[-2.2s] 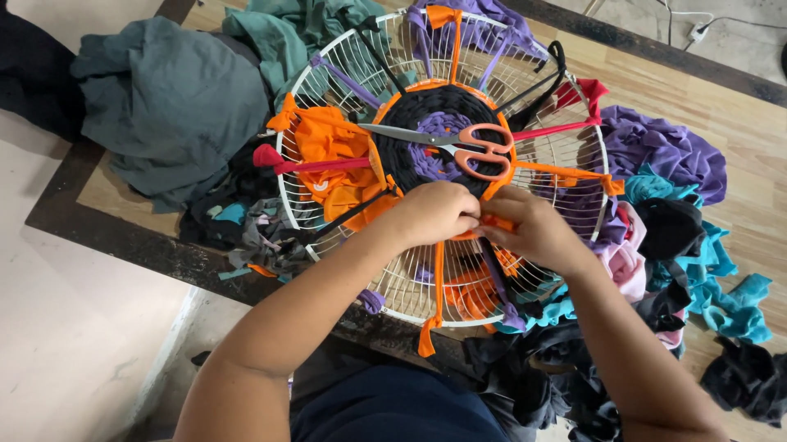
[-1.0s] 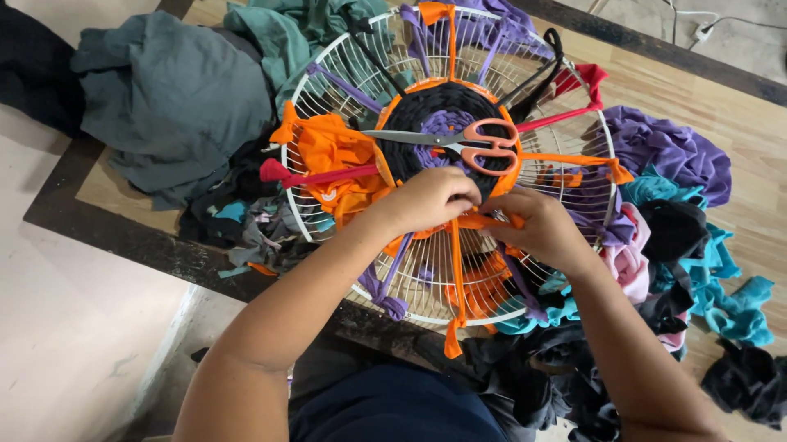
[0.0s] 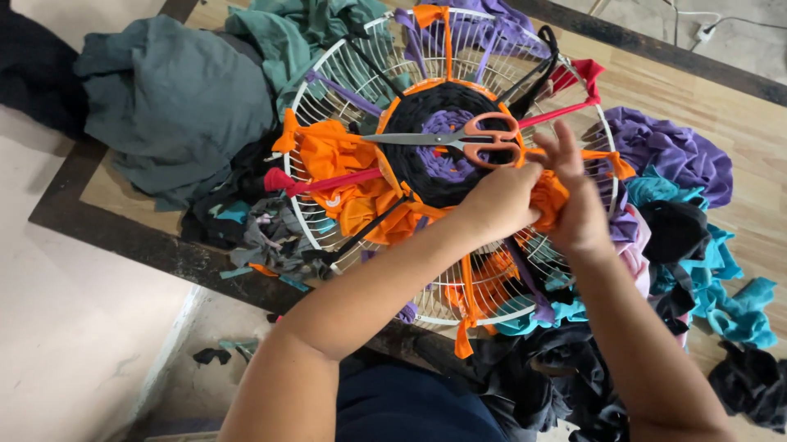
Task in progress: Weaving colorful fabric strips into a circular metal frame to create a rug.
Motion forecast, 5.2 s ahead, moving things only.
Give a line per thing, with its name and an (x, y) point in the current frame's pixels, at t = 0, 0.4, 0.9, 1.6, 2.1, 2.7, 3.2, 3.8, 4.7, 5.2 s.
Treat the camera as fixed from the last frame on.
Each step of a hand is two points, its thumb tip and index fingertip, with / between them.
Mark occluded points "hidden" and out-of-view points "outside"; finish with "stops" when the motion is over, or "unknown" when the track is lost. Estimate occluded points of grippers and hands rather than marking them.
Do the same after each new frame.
round white wire frame with woven rug: (450, 156) (453, 158) (470, 152) (451, 151) (451, 155) (449, 149) (446, 153) stops
orange fabric strip: (547, 200) (532, 227) (508, 251) (461, 239) (493, 246) (525, 223) (482, 258) (487, 259) (512, 241) (513, 252)
scissors with salmon handles: (455, 139) (456, 144) (475, 142) (461, 140) (460, 144) (460, 136) (455, 143) (452, 148) (451, 152) (455, 155)
left hand: (539, 215)/(537, 180) (516, 218)/(521, 214) (507, 236)/(500, 234) (439, 243)/(452, 229) (422, 217)/(424, 196) (523, 242)/(522, 193) (475, 257)/(475, 238) (474, 267)/(456, 212) (455, 240)/(460, 198) (502, 269)/(497, 237)
right hand: (559, 170)/(554, 122) (563, 216)/(535, 212) (538, 269)/(524, 260) (449, 263)/(444, 230) (513, 248)/(500, 229) (541, 221)/(527, 207) (482, 282)/(473, 215) (491, 253)/(480, 230) (513, 241)/(495, 217) (532, 244)/(514, 226)

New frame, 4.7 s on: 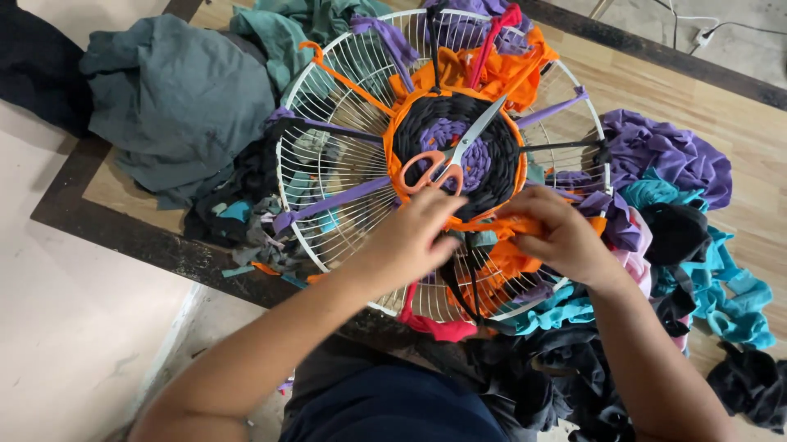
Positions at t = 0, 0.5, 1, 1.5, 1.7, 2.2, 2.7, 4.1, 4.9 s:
round white wire frame with woven rug: (449, 158) (450, 161) (447, 159) (441, 160) (441, 158) (434, 145) stops
orange fabric strip: (514, 246) (515, 257) (495, 254) (523, 214) (540, 207) (511, 211) (493, 264) (486, 263) (526, 206)
scissors with salmon handles: (455, 156) (459, 158) (450, 156) (445, 156) (443, 154) (436, 141) stops
left hand: (458, 244)/(464, 201) (504, 273)/(499, 241) (468, 252)/(462, 249) (460, 266)/(467, 241) (437, 262)/(439, 262) (500, 250)/(501, 176) (476, 275)/(484, 245) (452, 291)/(454, 281) (445, 208)/(435, 207)
right hand: (515, 246)/(497, 221) (533, 248)/(516, 230) (493, 272)/(476, 226) (529, 222)/(519, 202) (550, 213)/(541, 191) (524, 221)/(519, 203) (476, 258)/(458, 235) (489, 213)/(488, 205) (560, 197)/(546, 191)

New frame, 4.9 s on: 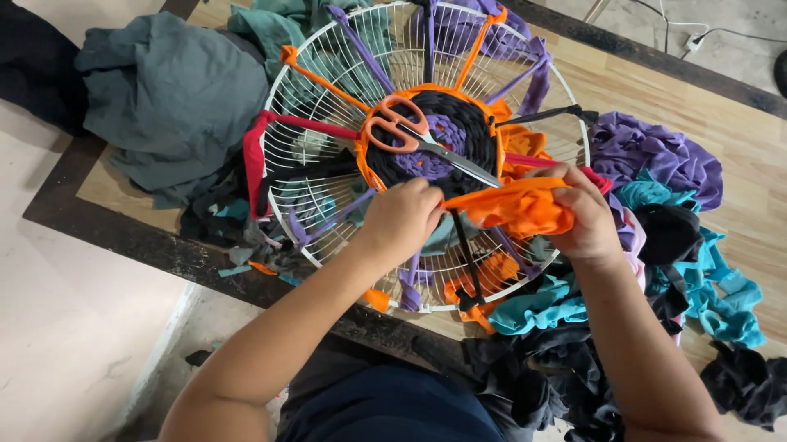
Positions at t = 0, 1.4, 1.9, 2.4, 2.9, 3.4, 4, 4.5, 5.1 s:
orange fabric strip: (523, 206) (473, 251) (528, 229) (509, 237) (502, 240) (481, 243) (477, 245) (481, 237) (456, 228)
left hand: (442, 209)/(432, 207) (477, 276)/(484, 250) (457, 276)/(466, 248) (446, 280)/(442, 275) (445, 255)/(452, 245) (420, 229)/(425, 219) (423, 233)/(421, 227) (417, 223)/(417, 216) (426, 220)/(423, 213)
right hand: (556, 196)/(542, 191) (488, 263)/(473, 221) (562, 208)/(554, 193) (504, 231)/(495, 224) (496, 244)/(500, 231) (486, 264)/(485, 239) (481, 258)/(476, 246) (488, 253)/(474, 230) (452, 242)/(454, 212)

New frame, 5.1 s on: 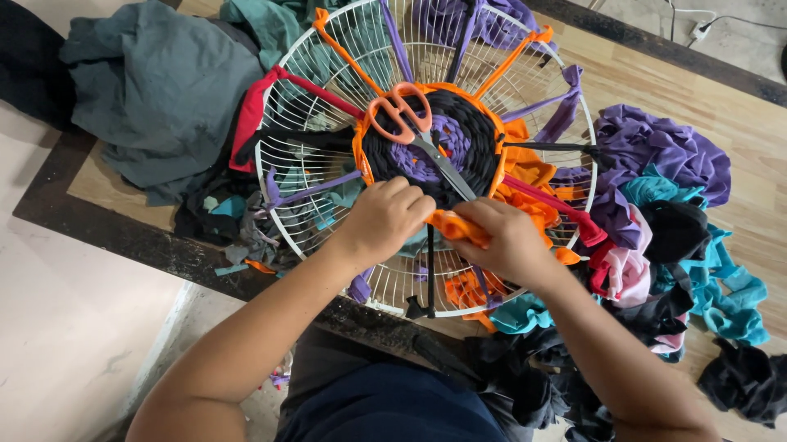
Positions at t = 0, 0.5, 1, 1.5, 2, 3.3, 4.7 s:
orange fabric strip: (457, 227) (457, 219) (453, 221) (473, 219) (463, 225) (451, 230) (506, 245)
left hand: (427, 219)/(424, 212) (417, 221)/(420, 211) (424, 220)/(416, 218) (423, 220)/(435, 210) (429, 225)/(428, 219) (422, 235)/(415, 232) (482, 242)/(480, 236)
right hand: (453, 242)/(456, 210) (460, 229)/(445, 204) (433, 228)/(436, 212) (462, 228)/(456, 217) (456, 234)/(459, 217) (442, 238)/(441, 230) (503, 252)/(499, 228)

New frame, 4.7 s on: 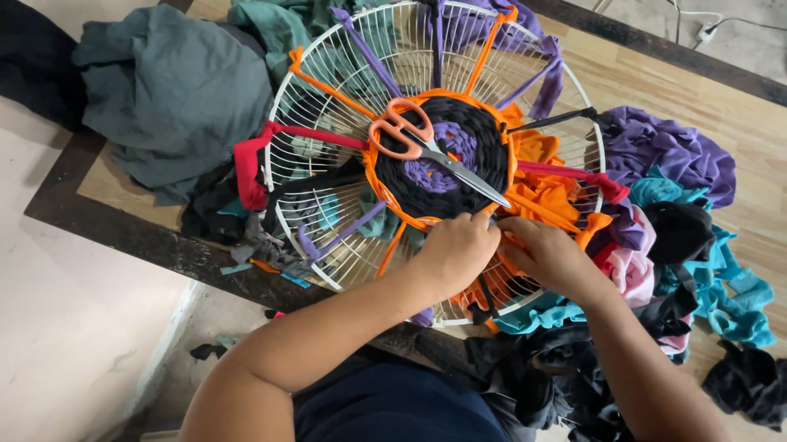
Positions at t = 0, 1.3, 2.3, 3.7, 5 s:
orange fabric strip: (507, 246) (511, 223) (514, 242) (504, 248) (521, 245)
left hand: (483, 243)/(480, 236) (456, 256)/(468, 238) (447, 215)/(463, 199) (466, 244)/(460, 243) (447, 290)/(431, 284)
right hand: (504, 253)/(500, 229) (520, 193)/(522, 179) (528, 235)/(523, 219) (498, 266)/(483, 228) (510, 232)/(513, 222)

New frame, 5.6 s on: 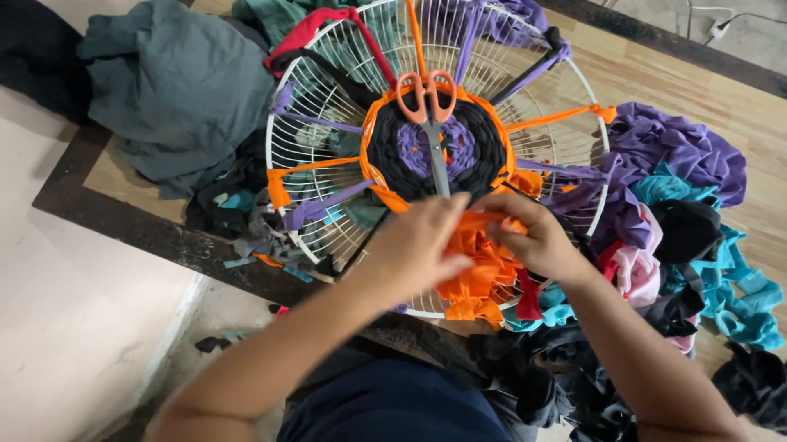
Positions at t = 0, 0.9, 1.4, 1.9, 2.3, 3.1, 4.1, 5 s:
round white wire frame with woven rug: (437, 152) (441, 155) (435, 152) (432, 154) (443, 146) (449, 146) (451, 145) (459, 146)
orange fabric strip: (480, 255) (489, 268) (457, 258) (490, 244) (505, 246) (507, 258) (466, 250) (496, 239)
scissors with salmon handles: (432, 129) (439, 128) (438, 128) (435, 128) (452, 124) (458, 122) (467, 128) (475, 134)
left hand: (467, 257)/(467, 198) (477, 257)/(477, 253) (456, 246)/(454, 235) (434, 252)/(451, 220) (409, 226)/(422, 209) (496, 257)/(505, 241) (456, 264)/(471, 242) (440, 238)/(434, 209)
right hand: (490, 238)/(472, 220) (507, 236)/(485, 218) (467, 271)/(454, 222) (522, 246)/(495, 217) (535, 256)/(504, 232) (502, 226)/(486, 221) (458, 272)/(451, 220) (512, 241)/(496, 227)

